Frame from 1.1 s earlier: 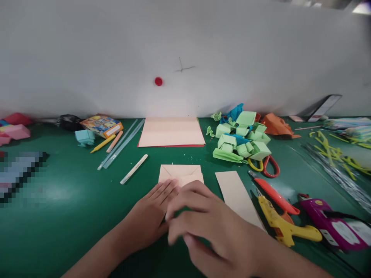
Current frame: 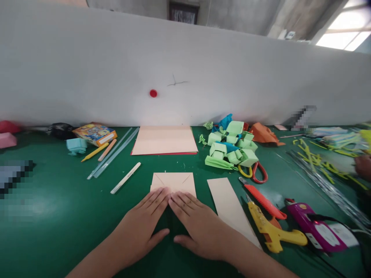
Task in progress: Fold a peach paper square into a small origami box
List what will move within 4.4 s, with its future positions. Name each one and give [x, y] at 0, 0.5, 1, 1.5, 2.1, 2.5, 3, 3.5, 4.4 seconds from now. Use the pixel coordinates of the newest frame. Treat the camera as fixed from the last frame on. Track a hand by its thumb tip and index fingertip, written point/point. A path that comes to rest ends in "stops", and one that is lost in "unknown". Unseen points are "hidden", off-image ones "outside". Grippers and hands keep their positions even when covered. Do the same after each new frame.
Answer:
left hand: [169, 228]/[173, 195] [169, 227]/[174, 196] [168, 228]/[175, 196] [164, 220]/[172, 196] [161, 208]/[171, 194] [159, 204]/[172, 194] [159, 199]/[168, 190] [160, 201]/[167, 193] [161, 206]/[168, 198]
right hand: [173, 240]/[170, 201] [174, 237]/[170, 201] [185, 234]/[177, 200] [190, 232]/[181, 199] [191, 230]/[182, 199] [191, 229]/[181, 201] [189, 205]/[182, 190] [198, 208]/[183, 195] [201, 210]/[187, 198]

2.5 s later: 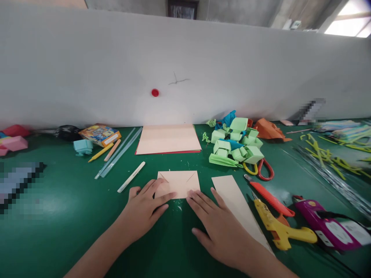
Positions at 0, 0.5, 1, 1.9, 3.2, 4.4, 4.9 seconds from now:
folded peach paper square: [179, 185] [179, 184] [180, 186] [181, 189] [181, 191] stops
left hand: [164, 203]/[176, 192] [164, 197]/[172, 189] [164, 200]/[171, 191] [166, 204]/[172, 196] [172, 221]/[178, 200] [174, 237]/[178, 202] [175, 239]/[178, 202]
right hand: [196, 227]/[185, 199] [193, 204]/[186, 189] [202, 206]/[187, 193] [206, 208]/[192, 196] [195, 218]/[187, 198] [190, 218]/[181, 200] [185, 229]/[183, 205]

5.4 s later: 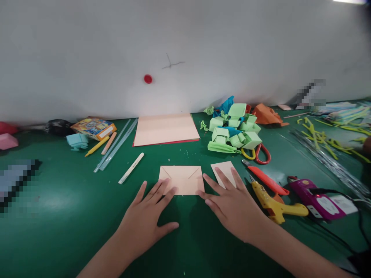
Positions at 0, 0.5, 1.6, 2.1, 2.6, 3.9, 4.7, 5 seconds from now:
folded peach paper square: [181, 180] [180, 180] [180, 180] [180, 186] [178, 188] [178, 186] [182, 189] [182, 189]
left hand: [176, 222]/[178, 188] [174, 217]/[178, 190] [175, 182]/[174, 165] [173, 179]/[176, 170] [169, 195]/[176, 186] [165, 204]/[172, 182] [165, 205]/[173, 184] [166, 201]/[175, 185]
right hand: [208, 200]/[197, 193] [209, 201]/[201, 197] [188, 178]/[189, 183] [190, 184]/[178, 180] [196, 201]/[177, 193] [175, 214]/[170, 190] [204, 197]/[200, 181] [204, 197]/[201, 181]

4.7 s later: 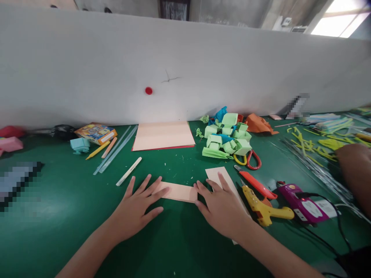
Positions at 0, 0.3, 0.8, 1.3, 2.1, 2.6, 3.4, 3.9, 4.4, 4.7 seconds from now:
folded peach paper square: [176, 192] [177, 192] [174, 190] [174, 179] [173, 181] [171, 183] stops
left hand: [160, 208]/[168, 187] [161, 204]/[170, 188] [158, 196]/[165, 191] [165, 185]/[168, 175] [164, 188]/[167, 178] [156, 181]/[164, 172] [155, 186]/[165, 179] [162, 189]/[166, 181] [158, 186]/[166, 180] [155, 185]/[166, 185]
right hand: [197, 200]/[193, 185] [197, 200]/[195, 184] [198, 194]/[188, 179] [177, 193]/[172, 181] [182, 195]/[171, 187] [180, 201]/[171, 202] [173, 202]/[170, 177] [178, 195]/[170, 181] [186, 191]/[174, 184] [191, 186]/[182, 190]

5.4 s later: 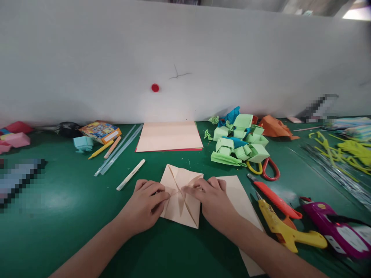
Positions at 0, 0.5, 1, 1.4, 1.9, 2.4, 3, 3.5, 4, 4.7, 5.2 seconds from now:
folded peach paper square: [182, 195] [182, 196] [181, 194] [181, 193] [178, 194] [179, 194] [180, 190] [177, 185] [177, 183] [174, 182] [173, 185]
left hand: [163, 198]/[170, 199] [163, 201]/[176, 197] [172, 218]/[180, 200] [175, 218]/[180, 205] [173, 219]/[178, 218] [175, 226]/[179, 206] [170, 205]/[177, 203] [165, 192]/[173, 184] [163, 188]/[168, 177] [168, 198]/[178, 193] [166, 205]/[177, 197]
right hand: [206, 199]/[182, 189] [205, 199]/[193, 197] [186, 222]/[185, 194] [193, 221]/[187, 196] [197, 230]/[183, 203] [198, 204]/[188, 203] [193, 202]/[193, 203] [195, 191]/[191, 186] [195, 190]/[187, 181] [196, 197]/[185, 186] [200, 197]/[186, 192]

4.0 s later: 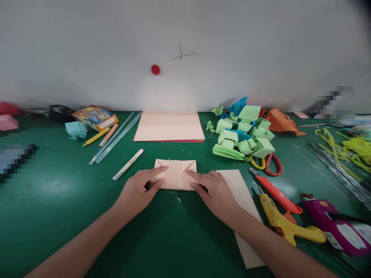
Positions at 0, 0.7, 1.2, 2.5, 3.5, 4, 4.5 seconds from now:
folded peach paper square: [176, 175] [172, 174] [171, 177] [173, 185] [175, 187] stops
left hand: [161, 179]/[167, 169] [166, 189]/[176, 185] [164, 197]/[175, 188] [167, 222]/[173, 197] [164, 226]/[173, 199] [150, 212]/[166, 205] [154, 225]/[168, 204]
right hand: [194, 183]/[186, 173] [195, 190]/[184, 179] [199, 190]/[185, 184] [209, 215]/[189, 191] [178, 251]/[178, 201] [189, 241]/[182, 201] [193, 227]/[182, 198]

